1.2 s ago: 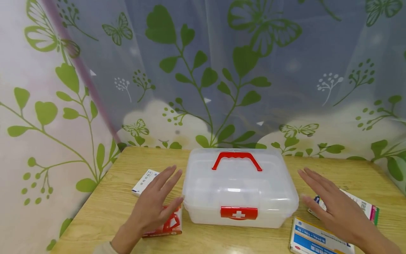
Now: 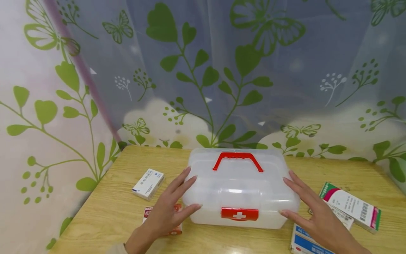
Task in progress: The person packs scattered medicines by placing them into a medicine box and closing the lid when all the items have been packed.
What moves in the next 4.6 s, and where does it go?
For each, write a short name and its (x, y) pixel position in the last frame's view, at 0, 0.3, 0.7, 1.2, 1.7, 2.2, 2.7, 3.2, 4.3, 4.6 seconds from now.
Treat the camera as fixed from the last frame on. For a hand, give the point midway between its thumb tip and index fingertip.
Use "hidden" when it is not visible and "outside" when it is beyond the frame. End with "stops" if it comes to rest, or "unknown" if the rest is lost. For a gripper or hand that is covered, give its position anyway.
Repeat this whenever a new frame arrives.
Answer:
left hand: (197, 189) (197, 189) (197, 189) (198, 189) (198, 188) (197, 186) (197, 178) (192, 166) (187, 142) (189, 142)
right hand: (278, 191) (278, 190) (278, 191) (279, 190) (280, 190) (280, 190) (285, 185) (291, 169) (303, 140) (305, 136)

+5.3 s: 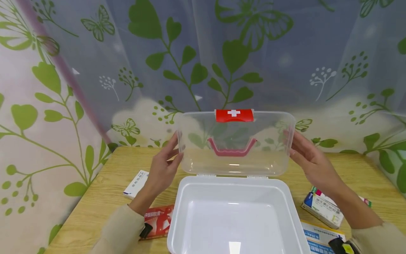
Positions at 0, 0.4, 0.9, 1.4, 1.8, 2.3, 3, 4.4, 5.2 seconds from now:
left hand: (182, 142) (184, 143) (187, 147) (189, 151) (188, 153) (188, 155) (189, 154) (190, 153) (181, 165)
right hand: (284, 140) (279, 140) (274, 146) (272, 151) (271, 153) (270, 155) (270, 155) (270, 155) (279, 156)

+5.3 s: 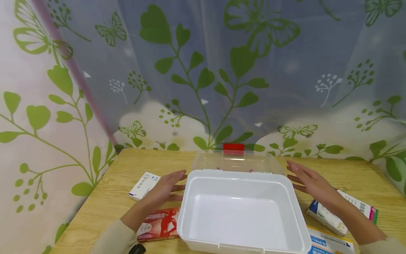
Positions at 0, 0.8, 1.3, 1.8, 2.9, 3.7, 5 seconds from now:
small white vitamin E box with blue end: (328, 217) (328, 217) (328, 217) (328, 217) (327, 214) (325, 194) (220, 189)
left hand: (186, 170) (189, 189) stops
right hand: (285, 163) (289, 184) (303, 187) (315, 197) (315, 210) (313, 191) (215, 185)

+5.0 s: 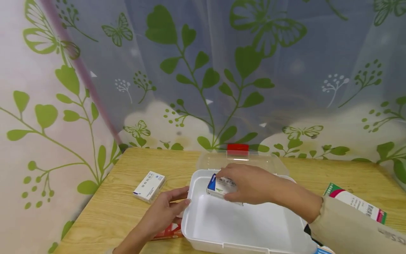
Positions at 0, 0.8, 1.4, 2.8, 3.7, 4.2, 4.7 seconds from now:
small white vitamin E box with blue end: (225, 189) (217, 211) (211, 210) stops
right hand: (220, 185) (211, 204) (204, 200) (213, 202) (301, 163) (331, 184) (337, 203)

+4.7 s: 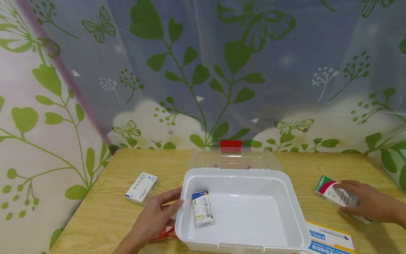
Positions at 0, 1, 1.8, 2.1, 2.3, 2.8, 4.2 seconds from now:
white medicine box with green and magenta ends: (344, 199) (344, 199) (343, 184) (341, 174) (335, 169) (298, 163) (228, 206)
right hand: (329, 195) (329, 195) (328, 180) (326, 172) (320, 165) (287, 159) (222, 202)

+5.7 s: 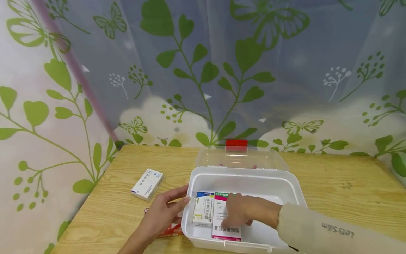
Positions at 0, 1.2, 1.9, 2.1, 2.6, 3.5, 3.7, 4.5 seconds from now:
white medicine box with blue stripes and orange edge: (332, 244) (332, 244) (332, 244) (332, 244) (332, 243) (352, 228) (357, 217) (300, 186)
right hand: (226, 210) (270, 169) (314, 220) (312, 230) (309, 238) (327, 220) (330, 208) (276, 179)

